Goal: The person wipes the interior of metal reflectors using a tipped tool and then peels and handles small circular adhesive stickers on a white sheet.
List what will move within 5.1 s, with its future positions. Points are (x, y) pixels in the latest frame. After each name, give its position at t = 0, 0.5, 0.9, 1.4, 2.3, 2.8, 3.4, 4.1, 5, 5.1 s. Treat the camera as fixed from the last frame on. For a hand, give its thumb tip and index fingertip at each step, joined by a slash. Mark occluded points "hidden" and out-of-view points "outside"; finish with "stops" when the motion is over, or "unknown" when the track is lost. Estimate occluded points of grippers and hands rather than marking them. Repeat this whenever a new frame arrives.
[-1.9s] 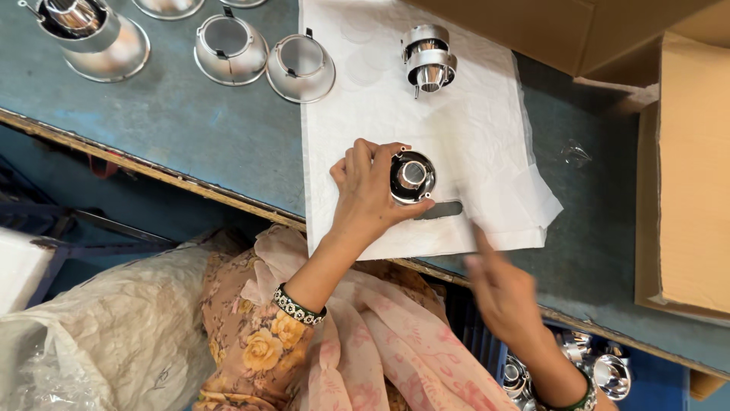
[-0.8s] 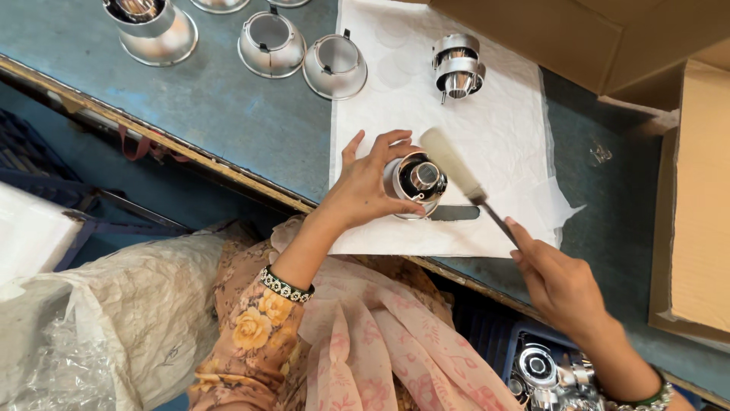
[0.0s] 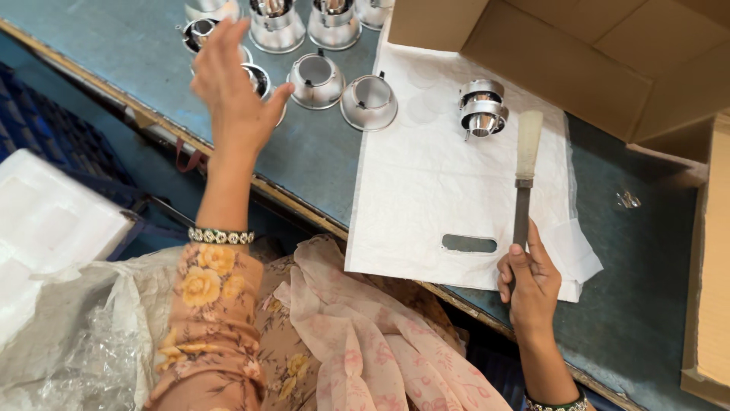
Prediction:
metal file with cream plastic handle: (524, 185) (521, 188) (526, 186) (533, 189) (537, 188) (531, 189) (530, 192) (530, 192) (571, 230) (506, 225)
silver reflector cone: (316, 81) (325, 67) (454, 208) (473, 212) (473, 212) (473, 212) (470, 205) (464, 207) (453, 211) (454, 210)
chrome reflector insert: (484, 115) (484, 115) (484, 115) (501, 127) (434, 146) (466, 202) (464, 203) stops
left hand: (289, 93)/(248, 34) (318, 80)/(324, 32) (440, 193)/(494, 195) (494, 123)/(522, 122) (448, 178)/(439, 113) (462, 236)/(487, 174) (473, 239)/(479, 189) (473, 239)/(475, 184) (475, 236)/(454, 162) (475, 237)/(452, 159)
right hand: (511, 245)/(522, 214) (513, 249)/(521, 220) (517, 247)/(525, 219) (521, 247)/(529, 220) (524, 248)/(533, 220) (520, 249)/(529, 222) (520, 250)/(527, 225) (520, 252)/(527, 226) (530, 305)/(546, 266) (503, 298)/(516, 263)

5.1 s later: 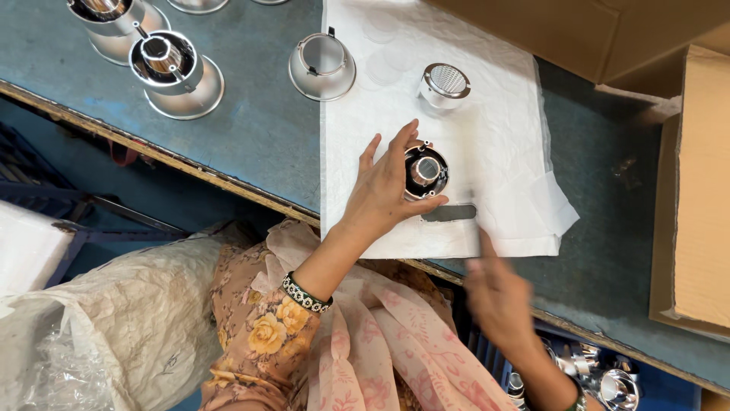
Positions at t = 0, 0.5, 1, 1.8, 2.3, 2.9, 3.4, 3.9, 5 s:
metal file with cream plastic handle: (474, 188) (467, 207) (448, 220) (464, 196) (504, 192) (475, 165) (489, 137) stops
silver reflector cone: (420, 183) (402, 193) (409, 190) (398, 188) (383, 194) (380, 192) (238, 20) (232, 32) (232, 32)
silver reflector cone: (322, 66) (322, 66) (322, 66) (322, 66) (322, 66) (322, 66) (322, 66) (320, 62) (426, 167)
chrome reflector insert: (424, 171) (415, 177) (410, 176) (402, 178) (388, 179) (384, 177) outside (222, 0) (222, 0)
left hand: (445, 206)/(411, 125) (394, 187)/(409, 96) (444, 217)/(399, 134) (426, 211)/(391, 138) (394, 218)/(387, 133) (394, 210)/(388, 141) (259, 4)/outside (341, 64)/(289, 12) (444, 114)/(440, 55)
right hand: (480, 264)/(488, 226) (476, 275)/(477, 240) (459, 291)/(461, 251) (469, 268)/(478, 225) (510, 255)/(514, 219) (485, 233)/(489, 195) (480, 202)/(489, 167) stops

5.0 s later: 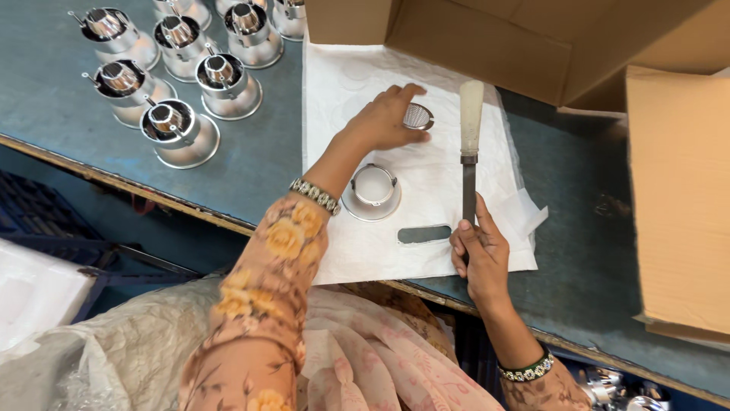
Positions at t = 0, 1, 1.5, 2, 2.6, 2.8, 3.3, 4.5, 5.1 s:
metal file with cream plastic handle: (469, 160) (464, 164) (467, 161) (469, 160) (470, 162) (470, 162) (469, 166) (521, 196) (469, 206)
silver reflector cone: (372, 191) (372, 191) (372, 191) (372, 191) (383, 187) (384, 183) (383, 179) (373, 184) (373, 196)
chrome reflector insert: (416, 118) (344, 148) (381, 169) (389, 183) (390, 178) (392, 178) (392, 183) (396, 188) (399, 193)
left hand: (427, 141)/(420, 89) (334, 176)/(355, 118) (385, 195)/(388, 143) (396, 217)/(395, 150) (414, 208)/(390, 151) (411, 208)/(391, 153) (407, 218)/(405, 159) (414, 216)/(398, 165) (413, 219)/(396, 164)

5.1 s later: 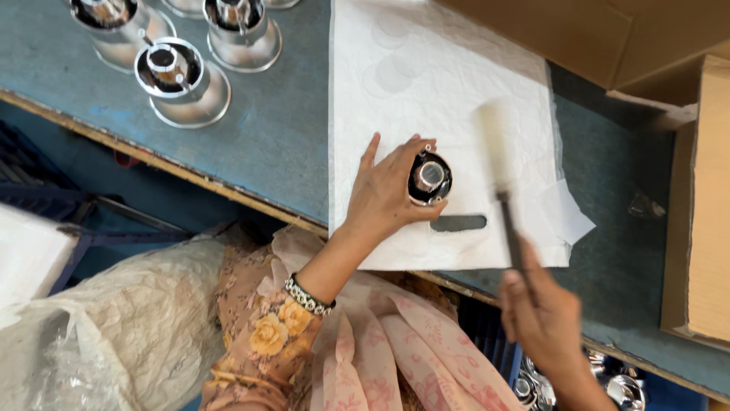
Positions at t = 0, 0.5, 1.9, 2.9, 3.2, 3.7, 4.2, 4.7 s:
metal file with cream plastic handle: (503, 194) (492, 202) (453, 185) (477, 208) (514, 202) (515, 170) (623, 143) (633, 153)
silver reflector cone: (424, 185) (416, 184) (395, 183) (411, 181) (415, 178) (401, 171) (280, 79) (280, 79)
chrome reflector insert: (430, 176) (420, 174) (397, 171) (416, 168) (419, 165) (407, 158) (277, 53) (277, 53)
left hand: (441, 205)/(429, 144) (429, 212)/(426, 142) (418, 207)/(384, 122) (431, 202)/(395, 140) (434, 200)/(398, 142) (423, 188)/(388, 131) (323, 97)/(257, 43) (401, 38)/(402, 1)
right hand: (506, 277)/(515, 233) (493, 271)/(498, 232) (489, 250)/(488, 211) (485, 277)/(489, 234) (489, 278)/(507, 228) (526, 245)/(534, 206) (609, 202)/(628, 177) (572, 240)/(577, 225)

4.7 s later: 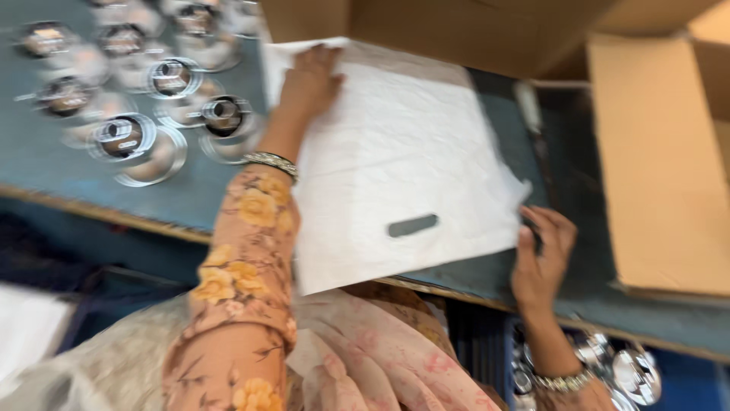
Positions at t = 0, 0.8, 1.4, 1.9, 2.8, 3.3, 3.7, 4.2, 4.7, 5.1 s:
white plastic bag with handle cutout: (394, 162) (382, 159) (392, 144) stops
bunch of thin white paper sheets: hidden hidden hidden hidden (67, 377) (235, 313) (407, 225) (464, 150) stops
left hand: (340, 76)/(334, 46) (272, 175)/(274, 157) (182, 405)/(156, 405) (54, 386)/(50, 379) (56, 393)/(35, 392) (221, 319)/(216, 307) (385, 215)/(381, 207) (395, 154)/(382, 127) (393, 140)/(384, 105) (391, 116)/(380, 90)
right hand: (517, 228)/(519, 213) (513, 228)/(523, 212) (276, 334)/(264, 328) (318, 293)/(312, 284) (358, 277)/(352, 269) (308, 314)/(296, 283) (441, 221)/(437, 214) (468, 145)/(463, 144) (457, 141)/(482, 97) (497, 145)/(505, 119)

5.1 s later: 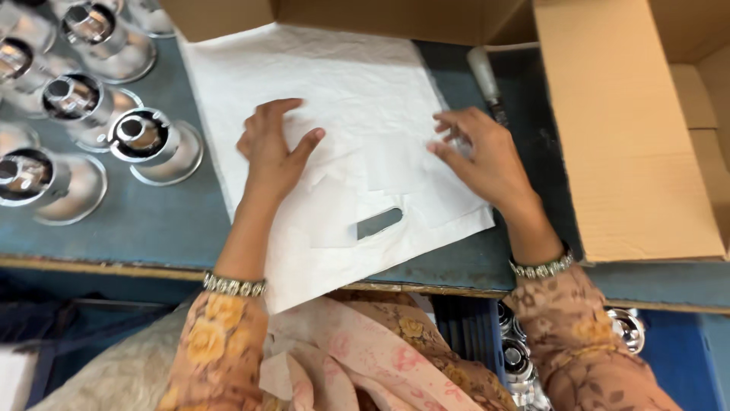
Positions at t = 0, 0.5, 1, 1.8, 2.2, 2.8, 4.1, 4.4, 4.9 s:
white plastic bag with handle cutout: (340, 154) (340, 154) (340, 154) (340, 154) (340, 154) (339, 153) (376, 144) (319, 166) (416, 171)
bunch of thin white paper sheets: (397, 162) (440, 193) (453, 188) (457, 194) (447, 104) (403, 148) hidden hidden hidden
left hand: (322, 133)/(305, 108) (446, 222)/(436, 175) (447, 216)/(437, 157) (439, 211)/(444, 161) (408, 158)/(403, 140) (267, 154)/(243, 129) (370, 177)/(365, 168) (243, 211)/(245, 208) (32, 338)/(37, 337)
right hand: (433, 151)/(440, 120) (458, 197)/(466, 162) (463, 198)/(469, 158) (454, 213)/(457, 179) (456, 113)/(459, 97) (410, 135)/(406, 121) (348, 282)/(341, 264) (325, 301)/(321, 291) (444, 230)/(452, 203)

